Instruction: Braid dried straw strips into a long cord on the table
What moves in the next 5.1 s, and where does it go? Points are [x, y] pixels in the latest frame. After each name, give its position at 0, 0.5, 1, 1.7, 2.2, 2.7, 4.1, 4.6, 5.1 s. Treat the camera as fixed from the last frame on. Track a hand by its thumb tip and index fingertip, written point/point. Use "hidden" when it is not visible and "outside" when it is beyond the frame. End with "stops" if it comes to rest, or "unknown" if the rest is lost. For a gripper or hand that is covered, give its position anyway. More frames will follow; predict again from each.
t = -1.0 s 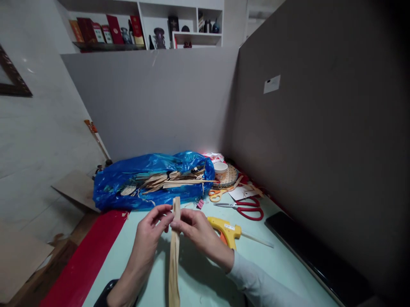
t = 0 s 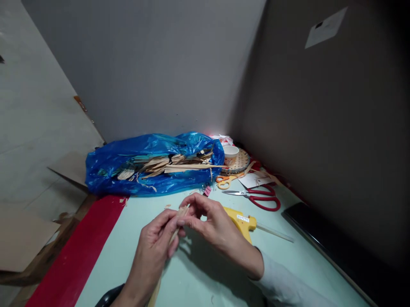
bunch of dried straw strips: [168, 252] [162, 255] [157, 257] [175, 241] [173, 245] [174, 246] [178, 237] [181, 236] [181, 235]
pink binder clip: [208, 191] [208, 191] [208, 191] [208, 191] [208, 191] [208, 191] [199, 188] [198, 192] [199, 187]
left hand: [201, 214]/[204, 219] [205, 224]/[207, 228] [195, 210]/[194, 229] [212, 194]/[211, 206] [213, 195]/[212, 208] [215, 197]/[212, 209] [211, 191]/[211, 202] [213, 190]/[213, 196] [216, 191]/[214, 197]
right hand: [196, 217]/[198, 211] [201, 213]/[203, 223] [230, 187]/[229, 189] [250, 209]/[249, 206] [265, 174]/[266, 172] [286, 158]/[286, 179] [218, 184]/[221, 184] [225, 189]/[220, 192] [219, 185]/[221, 186]

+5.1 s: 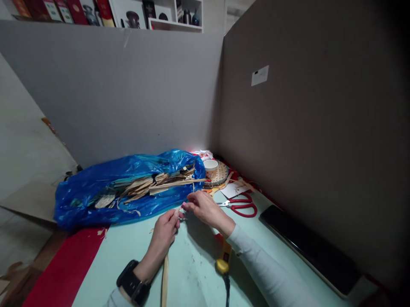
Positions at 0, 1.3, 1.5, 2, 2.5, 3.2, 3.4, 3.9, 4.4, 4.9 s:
bunch of dried straw strips: [166, 264] [164, 266] [164, 265] [165, 263] [162, 259] [165, 254] [163, 261] [168, 260] [179, 274] [193, 271]
pink binder clip: [183, 208] [186, 208] [184, 208] [188, 208] [186, 201] [188, 202] [187, 205] [190, 211] [186, 218] [189, 212]
left hand: [201, 209]/[200, 216] [205, 208]/[204, 211] [205, 208]/[204, 211] [205, 208]/[205, 210] [201, 207]/[201, 211] [204, 206]/[202, 214] [204, 208]/[203, 216] [208, 213]/[207, 220] [212, 223]/[212, 226] [217, 232]/[212, 234]
right hand: [204, 202]/[205, 204] [206, 199]/[202, 199] [205, 200]/[202, 203] [207, 201]/[205, 207] [205, 199]/[206, 202] [206, 199]/[207, 202] [206, 201]/[207, 205] [217, 192]/[215, 193] [239, 236]/[234, 247] [210, 236]/[211, 226]

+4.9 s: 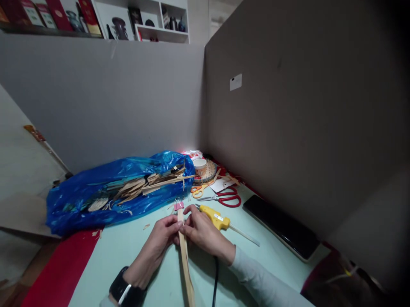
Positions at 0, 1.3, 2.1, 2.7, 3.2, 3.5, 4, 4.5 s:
bunch of dried straw strips: [184, 258] [179, 266] [185, 276] [184, 279] [184, 281] [179, 271] [173, 257] [177, 255]
pink binder clip: [179, 206] [179, 210] [181, 212] [181, 211] [180, 212] [181, 211] [178, 213] [175, 213]
left hand: [205, 222]/[202, 225] [200, 228]/[197, 232] [204, 237]/[195, 231] [204, 234]/[199, 239] [201, 239]/[195, 242] [202, 241]/[195, 242] [189, 235]/[185, 242] [191, 240]/[192, 247]
right hand: [200, 226]/[201, 218] [200, 235]/[202, 231] [208, 238]/[205, 231] [206, 238]/[202, 226] [204, 239]/[201, 224] [206, 239]/[203, 223] [207, 239]/[202, 223] [205, 235]/[201, 225]

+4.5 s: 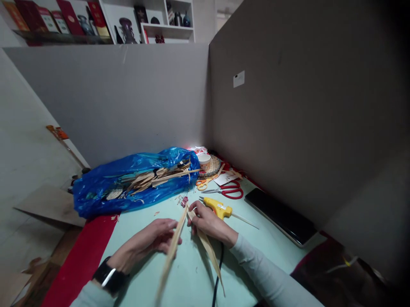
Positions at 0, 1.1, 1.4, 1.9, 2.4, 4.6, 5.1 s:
bunch of dried straw strips: [187, 235] [195, 234] [196, 234] [197, 234] [198, 237] [189, 215] [191, 215]
left hand: [198, 222]/[200, 228] [205, 206]/[200, 210] [208, 203]/[204, 211] [211, 207]/[202, 212] [210, 209]/[202, 212] unknown
right hand: [211, 220]/[207, 211] [213, 214]/[214, 219] [211, 209]/[212, 217] [212, 209]/[213, 218] [210, 210]/[213, 218] [220, 205]/[225, 212] [234, 201]/[230, 209]

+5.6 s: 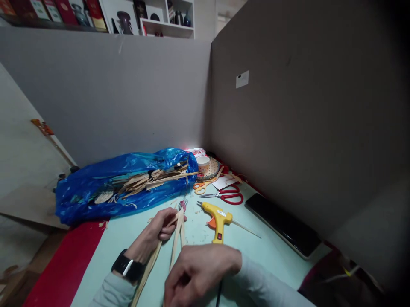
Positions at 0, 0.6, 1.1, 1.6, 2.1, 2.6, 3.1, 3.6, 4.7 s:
bunch of dried straw strips: [175, 243] [165, 254] [169, 252] [175, 253] [171, 253] [186, 249] [193, 249] [186, 244] [181, 245]
right hand: outside [200, 211]/[199, 213] [200, 210]/[200, 210] [196, 217]/[197, 209] [198, 207]/[203, 209] [202, 208]/[200, 215] [205, 212]/[203, 222] [205, 207]/[200, 214] [199, 208]/[203, 216]

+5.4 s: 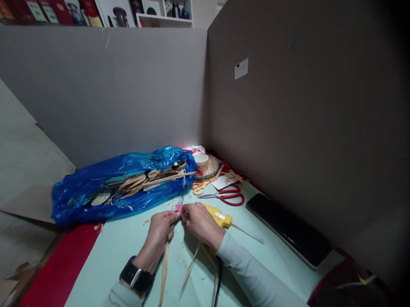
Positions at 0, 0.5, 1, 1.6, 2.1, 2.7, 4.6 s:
bunch of dried straw strips: [191, 260] [185, 269] [178, 260] [174, 259] [172, 260] [192, 255] [179, 270]
left hand: [201, 209]/[197, 216] [202, 213]/[200, 216] [201, 213]/[199, 214] [198, 214]/[197, 214] [199, 213]/[198, 220] [200, 224]/[207, 218] [200, 211]/[200, 214]

